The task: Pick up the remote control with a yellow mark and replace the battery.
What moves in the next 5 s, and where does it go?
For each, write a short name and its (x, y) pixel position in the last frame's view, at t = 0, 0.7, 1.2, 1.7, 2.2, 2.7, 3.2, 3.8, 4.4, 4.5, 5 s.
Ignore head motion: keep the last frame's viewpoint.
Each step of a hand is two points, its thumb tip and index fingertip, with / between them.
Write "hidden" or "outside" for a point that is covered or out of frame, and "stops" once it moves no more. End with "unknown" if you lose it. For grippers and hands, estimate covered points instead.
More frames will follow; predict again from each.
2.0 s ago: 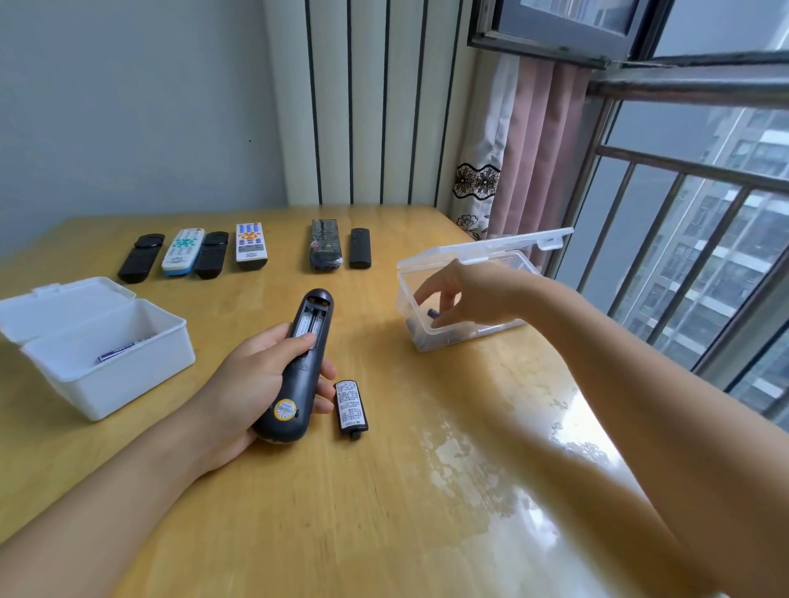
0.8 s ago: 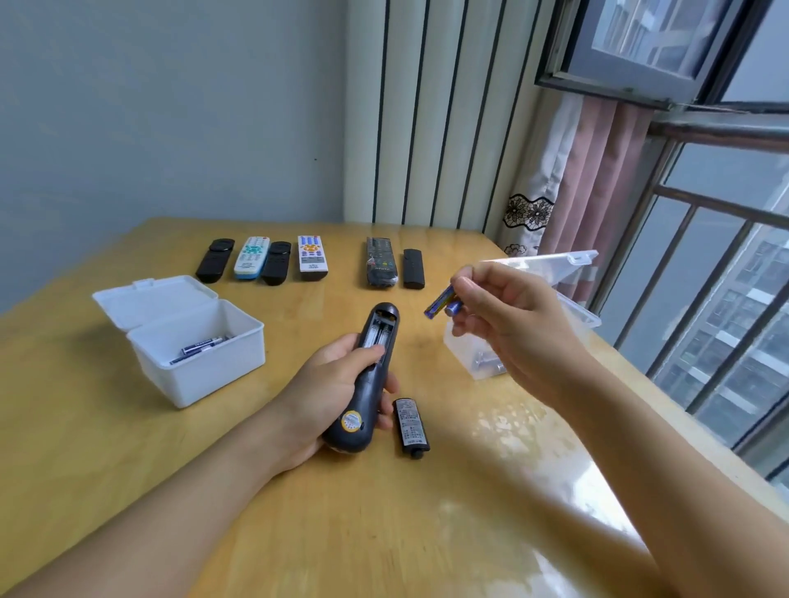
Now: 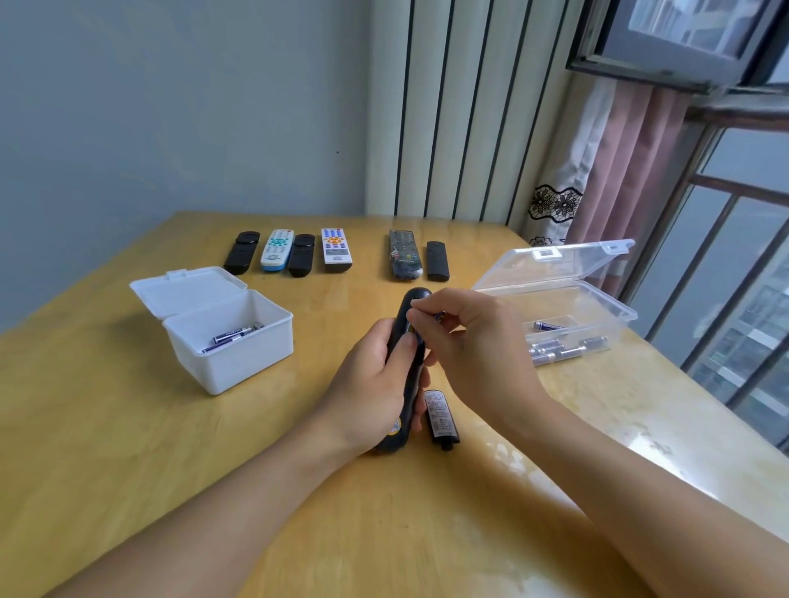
rounded remote with yellow sticker: (408, 370) (387, 351) (373, 359) (392, 372) (393, 372) (368, 353) (367, 363) (392, 369) (388, 365) (385, 360) (387, 236)
battery cover with white label: (440, 418) (440, 418) (440, 418) (440, 418) (440, 418) (440, 418) (435, 395) (407, 325) (394, 318) (396, 313) (391, 239)
blue and yellow battery: (419, 315) (387, 304) (371, 327) (390, 332) (392, 327) (359, 313) (368, 319) hidden hidden hidden hidden
blue and yellow battery: (458, 301) (434, 304) (421, 316) (411, 321) (401, 327) (368, 312) (377, 320) hidden hidden hidden hidden
left hand: (414, 329)/(421, 353) (390, 312)/(411, 301) (376, 297)/(392, 314) (391, 311)/(411, 341) (414, 331)/(417, 333) (374, 320)/(381, 317) (381, 330)/(385, 316) (397, 314)/(417, 311) (405, 328)/(414, 316) (406, 328)/(418, 309) (361, 288)/(346, 281)
right hand: (418, 312)/(416, 322) (445, 302)/(429, 290) (431, 315)/(405, 319) (412, 328)/(411, 319) (414, 338)/(404, 335) (407, 406)/(407, 356) (427, 431)/(420, 364) (409, 352)/(400, 310) (407, 340)/(390, 314) (414, 321)/(403, 292) (396, 220)/(412, 216)

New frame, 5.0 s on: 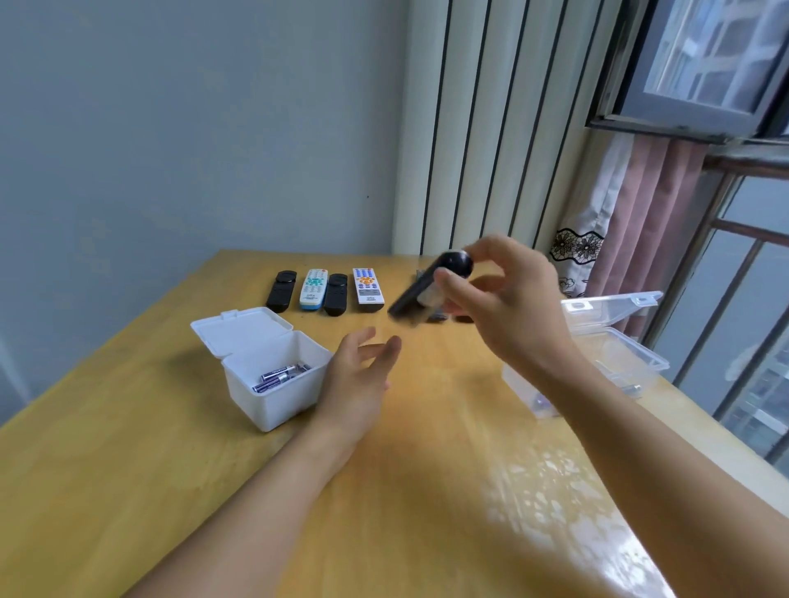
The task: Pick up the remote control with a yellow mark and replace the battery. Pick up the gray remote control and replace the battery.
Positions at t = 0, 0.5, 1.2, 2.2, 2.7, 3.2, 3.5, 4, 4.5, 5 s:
rounded remote with yellow sticker: (428, 287) (392, 286) hidden hidden (396, 290) stops
long gray remote with colorful buttons: (367, 289) (367, 289) (358, 280) (380, 295) (425, 456) (417, 445) (399, 425) (422, 428) (422, 433) (420, 436)
dark gray battery cover: hidden hidden hidden (443, 307) (457, 375) (455, 355) (458, 397) (452, 439) stops
purple battery: hidden hidden hidden hidden hidden hidden (419, 360) (448, 363) (456, 366) (449, 366)
purple battery: hidden hidden hidden hidden hidden hidden (410, 356) (439, 361) stops
left hand: (402, 334)/(385, 325) (377, 344)/(387, 339) (373, 344)/(393, 344) (336, 307)/(402, 313) (464, 399)/(473, 401) (457, 377)/(452, 385) (417, 356)/(430, 366) (428, 362)/(459, 366) (449, 372)/(468, 369) (444, 375)/(455, 378)
right hand: (439, 276)/(453, 271) (393, 303)/(404, 291) (364, 296)/(368, 293) (458, 296)/(461, 305) (436, 377)/(445, 370) (451, 351)/(452, 345) (450, 368)/(451, 367) (445, 374)/(445, 345) (448, 364)/(457, 355) (453, 354)/(457, 354)

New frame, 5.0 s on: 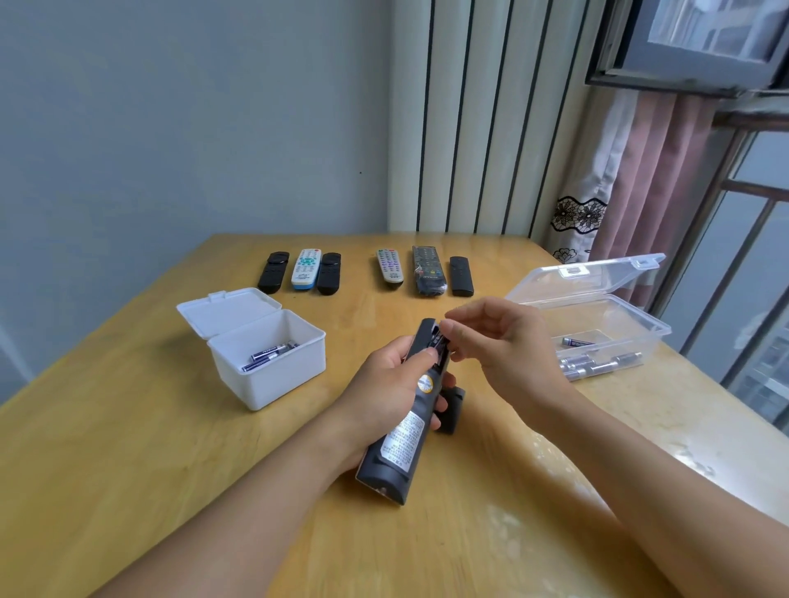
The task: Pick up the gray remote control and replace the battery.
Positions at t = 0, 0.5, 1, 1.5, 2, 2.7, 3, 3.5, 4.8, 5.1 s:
long gray remote with colorful buttons: (413, 411) (387, 404) (399, 394) (400, 399) (403, 401) (395, 397) (401, 396) (391, 398) stops
purple battery: (440, 338) (274, 325) hidden hidden hidden hidden hidden hidden hidden hidden
purple battery: (434, 337) (428, 336) (421, 336) (424, 342) (427, 344) (417, 343) (420, 345) hidden hidden hidden
left hand: (434, 348)/(447, 351) (389, 356)/(408, 369) (405, 335)/(424, 349) (406, 337)/(414, 322) (411, 339)/(432, 341) (404, 338)/(427, 356) (398, 341)/(422, 351) (368, 348)/(388, 353) (395, 339)/(422, 354) (396, 338)/(424, 354)
right hand: (443, 326)/(448, 325) (291, 297)/(297, 296) (423, 357)/(426, 324) (423, 355)/(435, 336) (425, 358)/(439, 358) (412, 347)/(417, 345) (430, 342)/(420, 341) (271, 297)/(262, 294) (574, 343)/(567, 347) (564, 343)/(553, 340)

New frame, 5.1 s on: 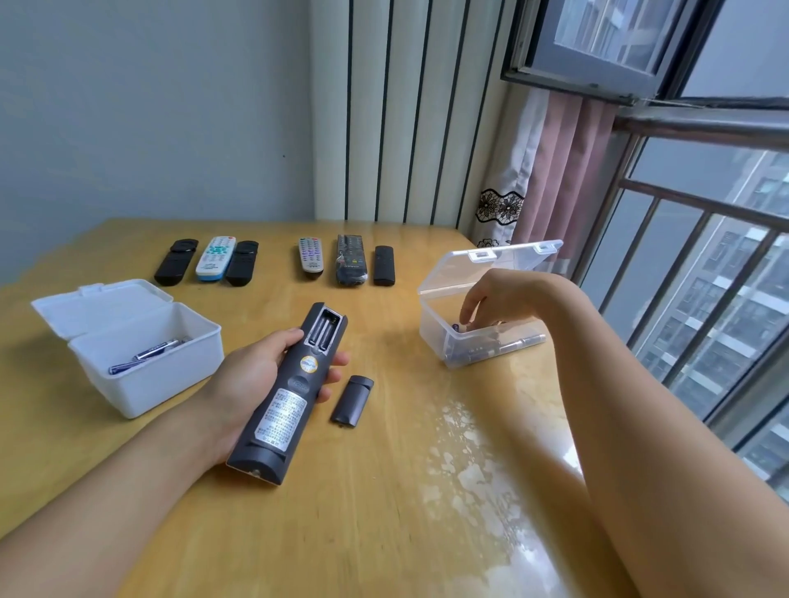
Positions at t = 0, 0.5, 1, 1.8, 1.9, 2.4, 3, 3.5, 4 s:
purple battery: hidden hidden hidden (451, 320) (458, 313) (464, 306) (446, 305) (360, 332) (337, 322)
purple battery: hidden hidden hidden (472, 324) (481, 316) (486, 311) (480, 308) (399, 338) (363, 340)
left hand: (302, 331)/(333, 346) (303, 331)/(336, 345) (303, 330)/(336, 346) (303, 332)/(336, 347) (304, 333)/(337, 349) (298, 333)/(328, 349) (301, 330)/(332, 350) (327, 329)/(341, 335) (337, 343)/(332, 320)
right hand: (475, 330)/(465, 327) (470, 329)/(456, 336) (456, 337)/(456, 338) (458, 316)/(450, 315) (467, 306)/(459, 303) (473, 297)/(469, 299) (457, 296)/(449, 295) (374, 323)/(367, 321) (346, 317)/(340, 309)

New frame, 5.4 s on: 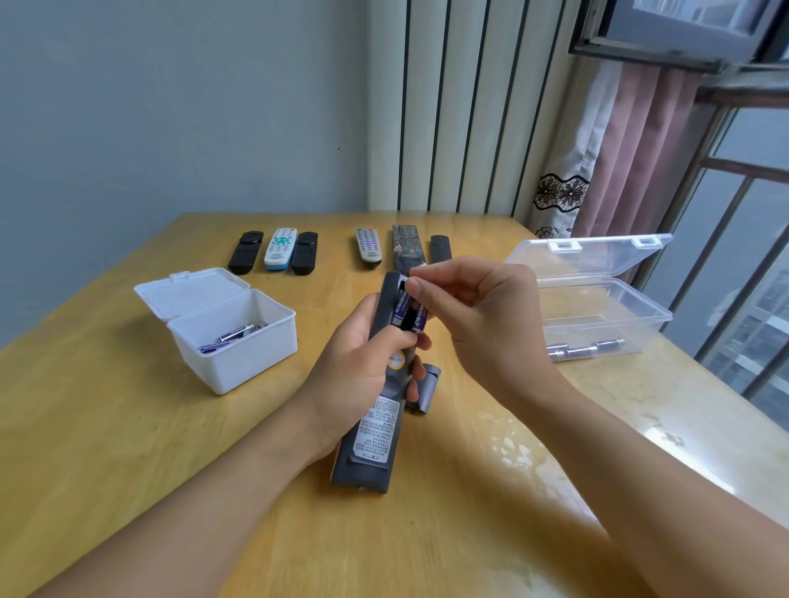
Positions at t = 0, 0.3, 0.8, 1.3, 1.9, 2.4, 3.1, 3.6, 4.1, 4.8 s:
long gray remote with colorful buttons: (387, 385) (386, 384) (374, 369) (384, 384) (385, 382) (389, 380) (372, 376) (362, 385) (377, 393) (384, 391)
dark gray battery cover: (424, 388) (424, 388) (424, 388) (424, 388) (424, 388) (424, 388) (424, 388) (421, 387) (407, 315) (414, 316)
purple battery: (402, 308) (401, 300) (381, 285) (394, 304) (395, 298) (401, 295) (378, 299) (368, 314) hidden hidden
purple battery: (420, 319) (423, 321) (416, 322) (426, 310) (415, 312) (412, 305) (389, 299) (378, 315) hidden hidden
left hand: (411, 329)/(420, 316) (405, 309)/(420, 316) (384, 295)/(400, 306) (436, 329)/(416, 318) (437, 330)/(418, 297) (436, 326)/(417, 290) (398, 310)/(401, 304) (387, 326)/(391, 321) (385, 311)/(423, 334) (407, 322)/(428, 324)
right hand: (412, 283)/(413, 277) (409, 286)/(404, 278) (407, 292)/(401, 260) (423, 280)/(437, 276) (397, 306)/(421, 281) (399, 309)/(427, 296) (425, 285)/(422, 307) (402, 417)/(403, 348) (398, 340)/(406, 272) (411, 342)/(406, 290)

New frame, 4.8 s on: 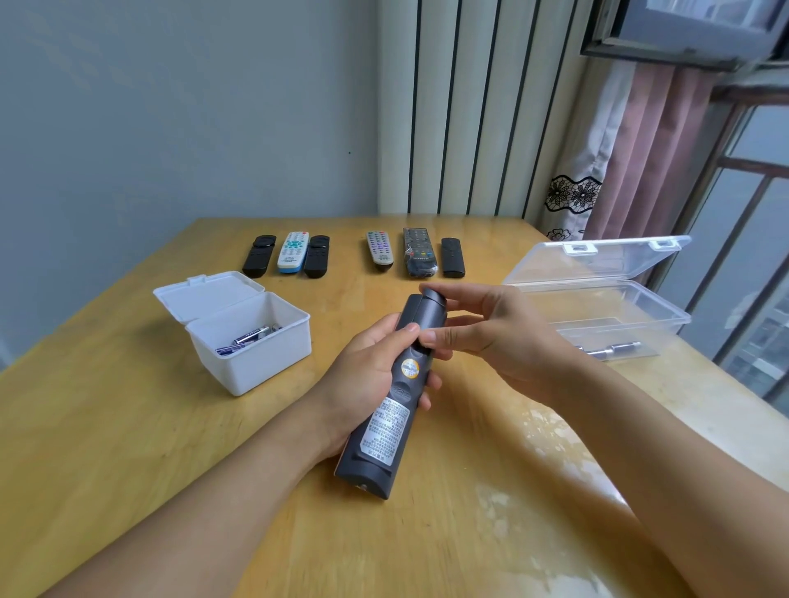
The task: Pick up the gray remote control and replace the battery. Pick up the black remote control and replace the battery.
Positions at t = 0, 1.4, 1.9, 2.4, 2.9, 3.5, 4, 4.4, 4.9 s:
long gray remote with colorful buttons: (398, 393) (355, 103) (339, 240) (331, 243) hidden hidden (346, 246) stops
dark gray battery cover: (428, 318) (392, 67) hidden hidden hidden hidden hidden hidden hidden
slim black remote: (317, 255) (317, 255) (317, 255) (317, 255) (313, 270) (304, 241) (391, 327) (389, 359) (394, 346)
left hand: (421, 324)/(442, 327) (238, 223)/(263, 221) (296, 325)/(303, 308) (283, 316)/(292, 295) (279, 277)/(274, 297) (276, 279)/(273, 308) (386, 288)/(406, 300) (402, 344)/(418, 338) (403, 326)/(413, 332)
right hand: (425, 344)/(420, 292) (416, 102)/(421, 71) (367, 257)/(359, 249) (353, 259)/(357, 265) (295, 267)/(309, 249) (310, 233)/(316, 234) (419, 254)/(418, 285) (395, 328)/(404, 300) (406, 307)/(413, 285)

